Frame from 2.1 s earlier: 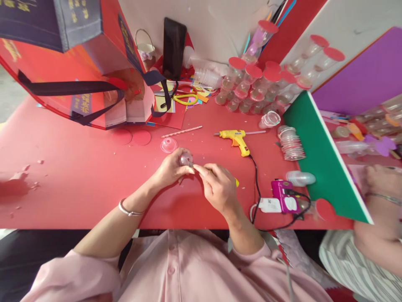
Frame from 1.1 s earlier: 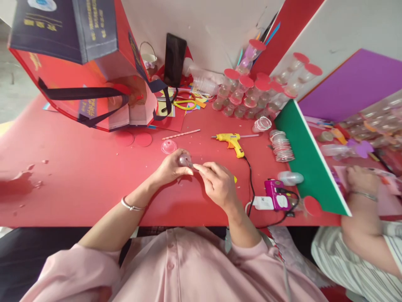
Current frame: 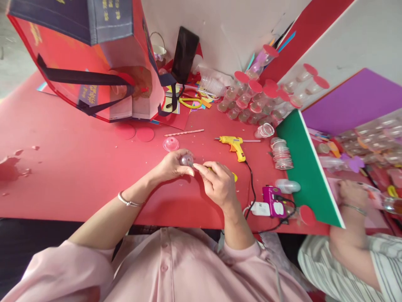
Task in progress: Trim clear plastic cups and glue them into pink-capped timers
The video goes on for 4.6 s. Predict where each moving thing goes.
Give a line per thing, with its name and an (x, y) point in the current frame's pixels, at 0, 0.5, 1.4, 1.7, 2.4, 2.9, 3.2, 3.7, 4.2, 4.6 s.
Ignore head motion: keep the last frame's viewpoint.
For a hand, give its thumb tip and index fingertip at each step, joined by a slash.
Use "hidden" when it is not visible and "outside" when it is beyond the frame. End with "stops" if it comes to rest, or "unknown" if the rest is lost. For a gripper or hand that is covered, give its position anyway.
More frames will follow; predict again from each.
left hand: (197, 174)/(192, 161) (199, 171)/(191, 163) (198, 172)/(191, 163) (199, 171)/(191, 162) (199, 170)/(192, 160) (199, 168)/(192, 160) (199, 168)/(192, 160) (202, 168)/(196, 156) (192, 155)/(191, 155) (188, 150)/(193, 163)
right hand: (205, 171)/(195, 164) (204, 171)/(195, 164) (205, 171)/(195, 165) (204, 171)/(195, 164) (204, 172)/(195, 164) (204, 172)/(195, 163) (204, 172)/(195, 164) (207, 170)/(199, 160) stops

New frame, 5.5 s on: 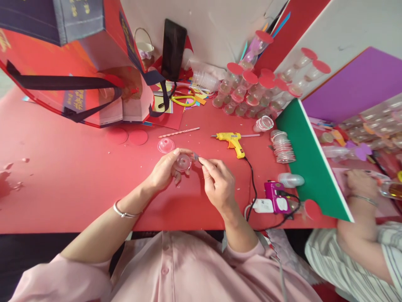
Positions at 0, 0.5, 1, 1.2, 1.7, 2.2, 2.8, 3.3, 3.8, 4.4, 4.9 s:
left hand: (181, 149)/(191, 154) (178, 149)/(187, 159) (187, 162)/(188, 153) (187, 164)/(189, 153) (190, 167)/(186, 154) stops
right hand: (206, 169)/(199, 159) (205, 169)/(198, 160) (203, 171)/(194, 162) stops

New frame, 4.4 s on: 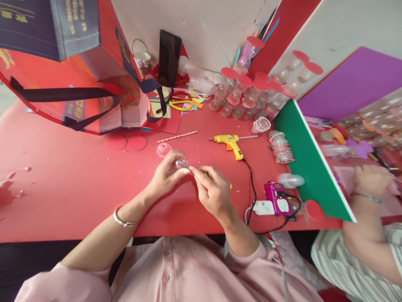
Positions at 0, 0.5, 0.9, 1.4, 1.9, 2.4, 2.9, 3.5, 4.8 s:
clear plastic cup: (182, 164) (182, 164) (182, 164) (182, 163) (182, 164) (182, 164) (181, 164) (176, 166) (173, 160)
yellow utility knife: (210, 176) (209, 176) (209, 177) (210, 177) (210, 176) (210, 177) (210, 177) (212, 177) (234, 175)
left hand: (189, 170)/(185, 160) (188, 170)/(186, 160) (188, 170)/(185, 160) (188, 171)/(185, 160) (188, 171)/(185, 160) (189, 171)/(186, 161) (190, 170)/(186, 163) (185, 164)/(180, 166) (173, 159)/(174, 154)
right hand: (199, 177)/(190, 167) (199, 177)/(190, 167) (199, 177)/(189, 167) (199, 177)/(190, 168) (200, 177)/(190, 168) (200, 177)/(190, 168) (200, 177)/(190, 167) (199, 177)/(187, 170) (224, 165)/(225, 155)

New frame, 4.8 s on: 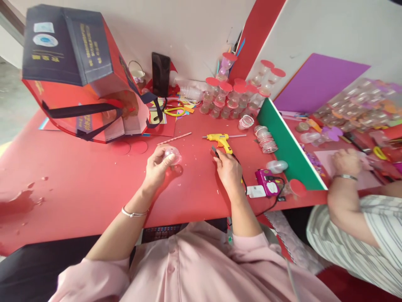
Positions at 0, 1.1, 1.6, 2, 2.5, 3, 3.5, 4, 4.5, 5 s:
clear plastic cup: (173, 156) (189, 171) (197, 183) (193, 192) (224, 188) (214, 185) (226, 186) stops
clear cup with pink cap: (164, 151) (164, 151) (167, 153) (198, 172) (232, 169) (223, 166) (236, 167) (234, 165) (234, 165) (237, 166)
yellow utility knife: (227, 166) (237, 166) stops
pink striped straw: (174, 138) (174, 138) (174, 138) (174, 138) (174, 138) (174, 138) (174, 138) (177, 139) (165, 127) (159, 135)
left hand: (174, 155)/(174, 152) (199, 176)/(192, 170) (171, 153)/(167, 148) (176, 180)/(171, 167) (182, 182)/(167, 159) (165, 182)/(152, 159) (183, 172)/(176, 151) (163, 154)/(161, 147) (154, 137)/(154, 135) (196, 173)/(192, 147)
right hand: (218, 159)/(218, 151) (196, 176)/(187, 162) (197, 176)/(189, 173) (196, 184)/(187, 183) (221, 179)/(215, 174) (214, 176)/(206, 172) (225, 177)/(220, 171) (223, 175)/(218, 170) (224, 176)/(219, 169) (226, 175)/(222, 168)

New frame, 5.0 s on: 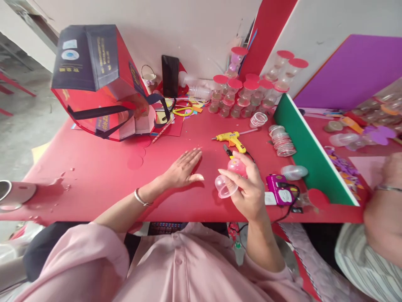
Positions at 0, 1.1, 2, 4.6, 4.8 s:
clear plastic cup: (225, 185) (250, 197) (260, 203) (195, 166) (195, 166)
clear cup with pink cap: (237, 168) (266, 178) (275, 183) (201, 157) (201, 157)
left hand: (199, 173)/(196, 147) (216, 170)/(218, 150) (249, 258)/(246, 203) (236, 174)/(242, 155) (225, 196)/(217, 167)
right hand: (226, 177)/(220, 169) (248, 184)/(245, 177) (256, 190)/(251, 182) unknown

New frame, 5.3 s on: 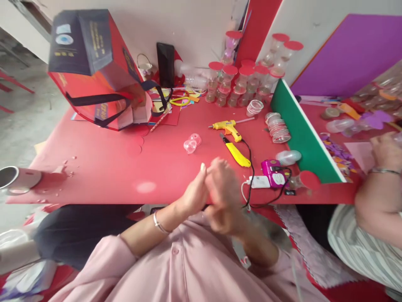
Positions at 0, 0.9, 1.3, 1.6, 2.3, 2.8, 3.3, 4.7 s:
clear plastic cup: (190, 146) (189, 146) (178, 136) (167, 126) (160, 126) (156, 125) (161, 127) (172, 134)
clear cup with pink cap: (195, 139) (195, 139) (190, 132) (188, 126) (184, 130) (177, 131) stops
left hand: (219, 180)/(237, 186) (189, 154)/(191, 138) (183, 143)/(179, 132) (173, 132)/(166, 123) (157, 124)/(164, 124) (152, 126)/(164, 122) (158, 133)/(165, 124) (182, 144)/(177, 133)
right hand: (216, 179)/(213, 160) (203, 140)/(195, 130) (192, 136)/(186, 124) (194, 124)/(190, 122) (185, 132)/(188, 126) (179, 134)/(178, 122) (187, 131)/(184, 132) (188, 129)/(192, 142)

